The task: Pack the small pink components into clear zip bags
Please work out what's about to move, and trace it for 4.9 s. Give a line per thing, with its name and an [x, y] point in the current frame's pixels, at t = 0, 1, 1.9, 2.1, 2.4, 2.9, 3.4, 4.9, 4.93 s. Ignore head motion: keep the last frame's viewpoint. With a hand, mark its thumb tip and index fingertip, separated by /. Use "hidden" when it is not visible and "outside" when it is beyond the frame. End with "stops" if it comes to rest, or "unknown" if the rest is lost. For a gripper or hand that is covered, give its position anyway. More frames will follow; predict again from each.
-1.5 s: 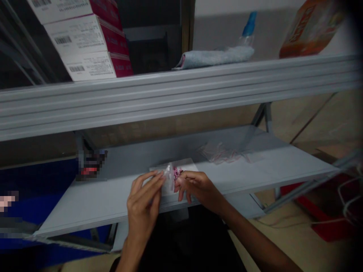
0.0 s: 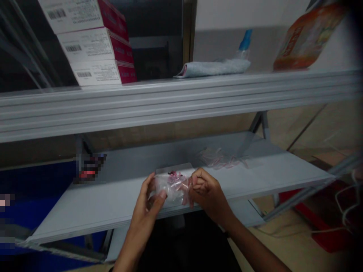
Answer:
clear zip bag: [164, 189] [149, 174] [155, 181] [152, 181] [153, 180] [157, 182] hidden hidden hidden
clear zip bag: [179, 187] [158, 171] [161, 173] [159, 175] [159, 173] [164, 173] [176, 163] [258, 160] [259, 159]
left hand: [164, 192]/[158, 176] [150, 181]/[153, 184] [153, 183]/[156, 183] [154, 183]/[156, 184] [152, 185]/[157, 188] [160, 190]/[159, 179] [164, 194]/[166, 180] [160, 191]/[165, 186] [160, 190]/[165, 186]
right hand: [186, 189]/[193, 187] [162, 173]/[163, 169] [163, 188]/[163, 178] [164, 186]/[165, 182] [165, 186]/[165, 183] [165, 183]/[167, 180] [173, 172]/[175, 166] [260, 161]/[260, 156] [260, 161]/[260, 156]

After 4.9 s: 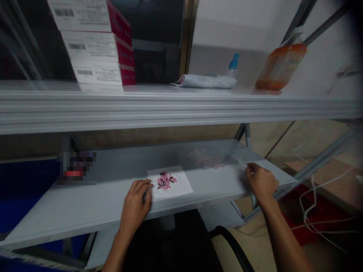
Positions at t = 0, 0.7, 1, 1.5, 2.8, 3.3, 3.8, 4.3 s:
clear zip bag: hidden [150, 197] [151, 204] [160, 203] [155, 201] [161, 206] [164, 206] [156, 199]
left hand: [150, 191]/[156, 186] [148, 192]/[150, 197] [155, 197]/[150, 199] [161, 197]/[162, 200] [158, 197]/[159, 188] [163, 202]/[163, 205] [161, 198]/[159, 200] [154, 190]/[156, 185]
right hand: [241, 166]/[241, 161] [175, 180]/[173, 180] [173, 181]/[171, 181] [165, 194]/[161, 196] [177, 181]/[177, 181] [161, 200]/[159, 201] [175, 194]/[166, 197] [180, 178]/[177, 176]

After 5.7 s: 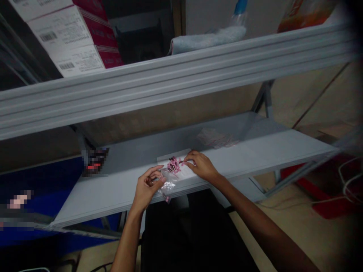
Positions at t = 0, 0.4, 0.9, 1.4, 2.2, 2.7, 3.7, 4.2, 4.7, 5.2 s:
clear zip bag: [168, 187] [168, 189] [168, 191] [164, 183] [168, 186] [168, 184] [172, 176] stops
left hand: [166, 179]/[163, 167] [167, 180]/[164, 169] [169, 182]/[167, 173] [163, 173]/[164, 170] [167, 178]/[166, 172] [165, 176]/[162, 177] [167, 179]/[165, 171] [164, 178]/[166, 172] [167, 179]/[168, 174] [165, 176]/[165, 169]
right hand: [187, 162]/[184, 162] [186, 162]/[185, 163] [172, 182]/[170, 181] [185, 164]/[182, 164] [179, 166]/[173, 167] [184, 164]/[181, 164] [183, 159]/[182, 164] [183, 165]/[181, 164] [180, 164]/[180, 164] [176, 168]/[175, 174]

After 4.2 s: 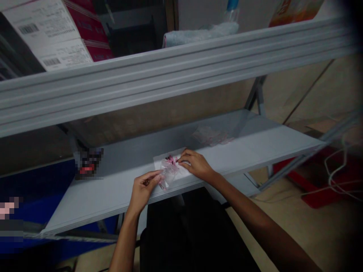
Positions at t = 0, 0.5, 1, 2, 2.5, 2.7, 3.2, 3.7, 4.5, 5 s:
clear zip bag: [168, 176] [170, 177] [170, 176] [170, 188] [170, 190] [168, 184] [169, 184] [169, 184] [140, 174] [132, 172]
left hand: [161, 177]/[162, 172] [164, 179]/[165, 174] [162, 176]/[161, 169] [163, 178]/[162, 179] [163, 178]/[163, 179] [159, 174]/[158, 177] [162, 176]/[161, 176] [161, 175]/[161, 176] [143, 176]/[142, 170] [164, 186]/[166, 173]
right hand: [180, 164]/[177, 163] [177, 163]/[176, 163] [173, 168]/[172, 173] [165, 176]/[166, 179] [165, 178]/[165, 183] [166, 174]/[167, 177] [168, 173]/[168, 176] [170, 172]/[168, 176] [203, 143]/[198, 143] [167, 183]/[161, 183]

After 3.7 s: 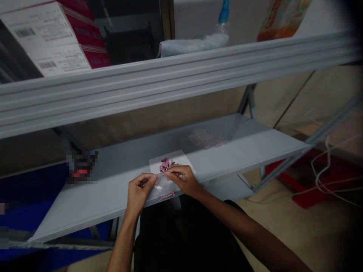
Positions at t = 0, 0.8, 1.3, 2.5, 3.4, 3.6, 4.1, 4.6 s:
clear zip bag: [164, 187] [136, 177] [128, 174] stops
clear zip bag: hidden [195, 137] hidden [155, 180] [156, 179] [152, 179] [155, 183] [155, 184]
left hand: [157, 177]/[157, 179] [138, 179]/[138, 173] [160, 188]/[161, 175] [157, 181]/[154, 169] [158, 180]/[155, 169] [154, 177]/[151, 167] [157, 181]/[155, 171] [157, 180]/[155, 172]
right hand: [166, 175]/[164, 178] [199, 146]/[194, 145] [163, 185]/[156, 186] [170, 167]/[162, 170] [168, 165]/[162, 161] [175, 160]/[170, 159] [176, 161]/[174, 162] [168, 165]/[162, 163]

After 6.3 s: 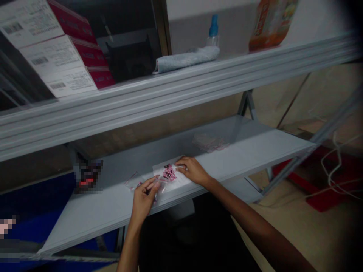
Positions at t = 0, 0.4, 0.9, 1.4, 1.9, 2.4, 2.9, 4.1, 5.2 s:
clear zip bag: [159, 188] [163, 186] [162, 184] [164, 195] [168, 196] [165, 196] [161, 197] [129, 179] [129, 172]
clear zip bag: hidden hidden hidden hidden hidden hidden hidden [200, 139] [175, 157]
left hand: [161, 182]/[160, 176] [163, 185]/[162, 176] [155, 180]/[156, 175] [157, 184]/[158, 183] [161, 185]/[162, 186] [160, 186]/[159, 186] [160, 186]/[160, 187] [130, 182]/[121, 175] [156, 189]/[149, 178]
right hand: [178, 168]/[174, 166] [173, 171]/[170, 171] [165, 180]/[167, 183] [166, 182]/[162, 176] [163, 184]/[165, 187] [164, 185]/[167, 188] [164, 185]/[165, 189] [210, 149]/[205, 143] [184, 162]/[181, 163]

